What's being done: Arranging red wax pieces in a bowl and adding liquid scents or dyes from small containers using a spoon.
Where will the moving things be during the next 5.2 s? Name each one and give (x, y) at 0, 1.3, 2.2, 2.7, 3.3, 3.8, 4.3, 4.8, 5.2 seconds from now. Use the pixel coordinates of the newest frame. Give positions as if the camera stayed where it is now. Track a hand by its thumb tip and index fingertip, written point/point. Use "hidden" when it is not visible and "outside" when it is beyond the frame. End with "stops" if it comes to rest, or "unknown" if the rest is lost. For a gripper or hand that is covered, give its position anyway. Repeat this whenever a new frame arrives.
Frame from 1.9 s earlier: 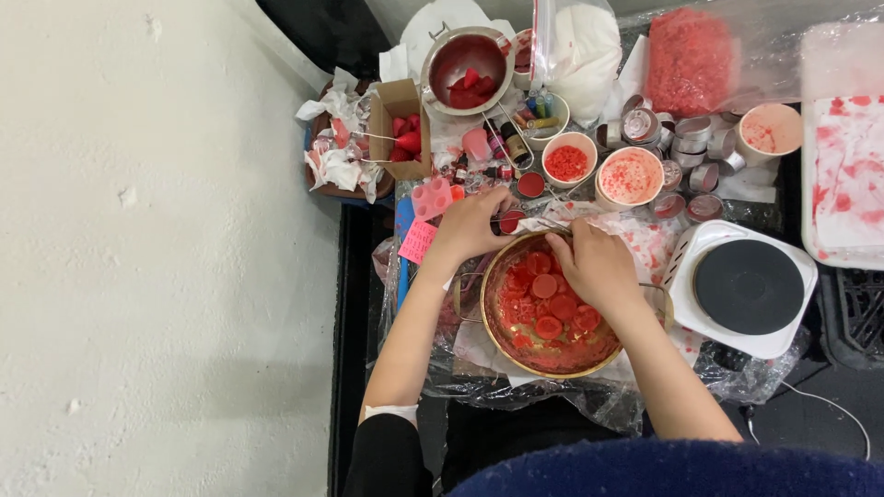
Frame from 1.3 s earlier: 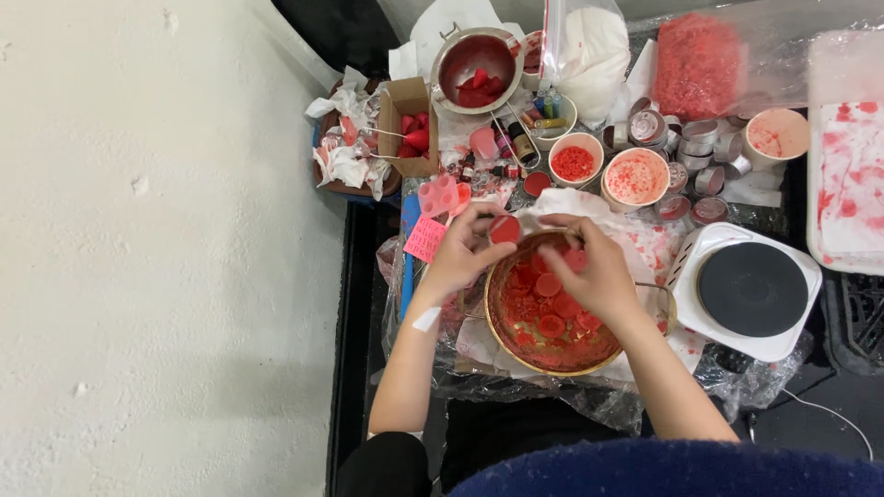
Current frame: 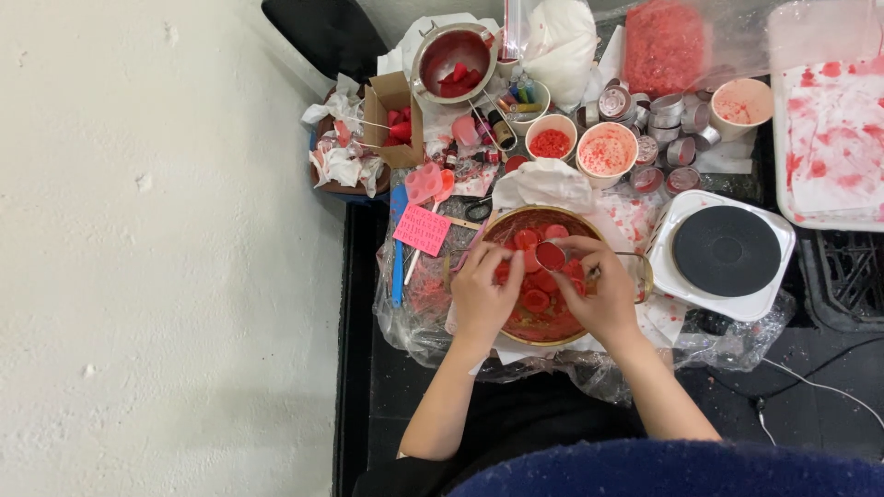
red wax tealight in metal cup: (550, 255) (545, 265) (725, 253) stops
red wax tealight in metal cup: (515, 164) (515, 164) (515, 164) (510, 162) (504, 160) (534, 239) (530, 257) (511, 247) (483, 241)
crumpled white tissue: (543, 185) (543, 185) (543, 185) (543, 185) (543, 185) (543, 185) (543, 185) (543, 185) (519, 186)
metal tweezers: (594, 273) (575, 256) (745, 237) (585, 264) (553, 271) (558, 269) (563, 266) (568, 264) (568, 233)
thin metal tool: hidden hidden (478, 220) (489, 142) (501, 161) (504, 203) (508, 251) (482, 244) (462, 239)
left hand: (519, 255)/(511, 256) (531, 274)/(519, 243) (472, 227)/(476, 208) (517, 168)/(508, 164) (514, 171)/(499, 163) (524, 255)/(517, 228) (522, 279)/(508, 242) (520, 262)/(489, 237) (486, 257)/(455, 235)
right hand: (552, 272)/(585, 270) (568, 259)/(546, 252) (715, 273)/(747, 248) (567, 278)/(592, 267) (538, 286)/(557, 278) (533, 265)/(567, 257) (536, 277)/(568, 274) (539, 271)/(558, 275) (549, 184)/(548, 172)

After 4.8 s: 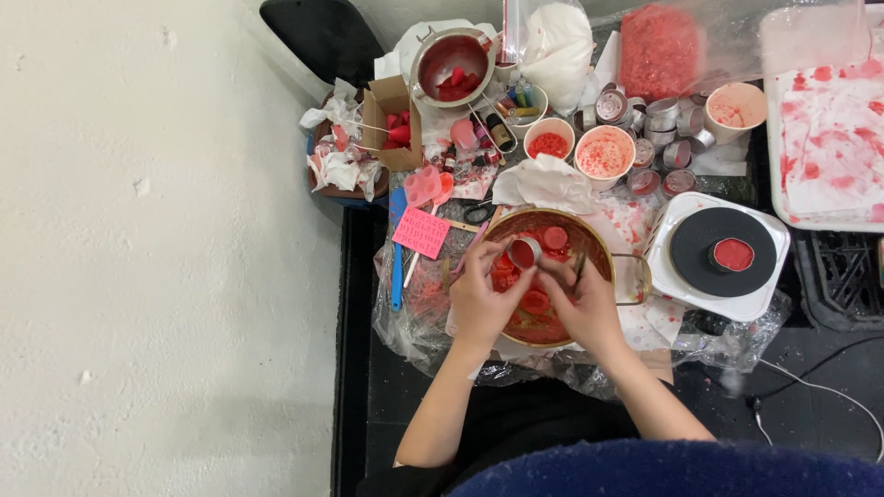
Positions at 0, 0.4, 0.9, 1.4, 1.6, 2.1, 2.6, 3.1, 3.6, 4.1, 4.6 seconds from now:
red wax tealight in metal cup: (522, 253) (492, 245) (506, 241) (518, 238) (529, 239) (529, 237) (529, 235) (554, 197) (713, 226) (722, 234) (722, 234)
crumpled white tissue: (543, 185) (529, 190) (533, 214) (528, 219) (535, 221) (548, 237) (552, 234) (534, 264) (534, 247) (551, 237) (603, 193)
metal tweezers: (579, 269) (579, 238) (579, 198) (581, 213) (586, 215) (602, 236) (605, 229) (571, 236) (594, 224) (619, 211) (646, 196)
thin metal tool: (492, 249) (472, 244) (486, 215) (498, 238) (503, 233) (514, 222) (505, 225) hidden hidden hidden (566, 180)
left hand: (532, 267)/(500, 243) (496, 262)/(465, 240) (509, 232)/(481, 210) (522, 253)/(505, 228) (534, 258)/(504, 228) (541, 251)/(499, 226) (545, 252)/(509, 222) (572, 217)/(541, 175) (720, 203)/(733, 198) (741, 200)/(798, 166) (595, 202)/(586, 152)
right hand: (550, 276)/(569, 280) (559, 188)/(557, 177) (536, 222)/(535, 202) (540, 226)/(557, 240) (549, 227)/(563, 240) (552, 240)/(578, 260) (554, 242)/(581, 255) (538, 254)/(555, 262) (535, 269)/(537, 265) (545, 253)/(547, 245) (591, 205)/(614, 209)

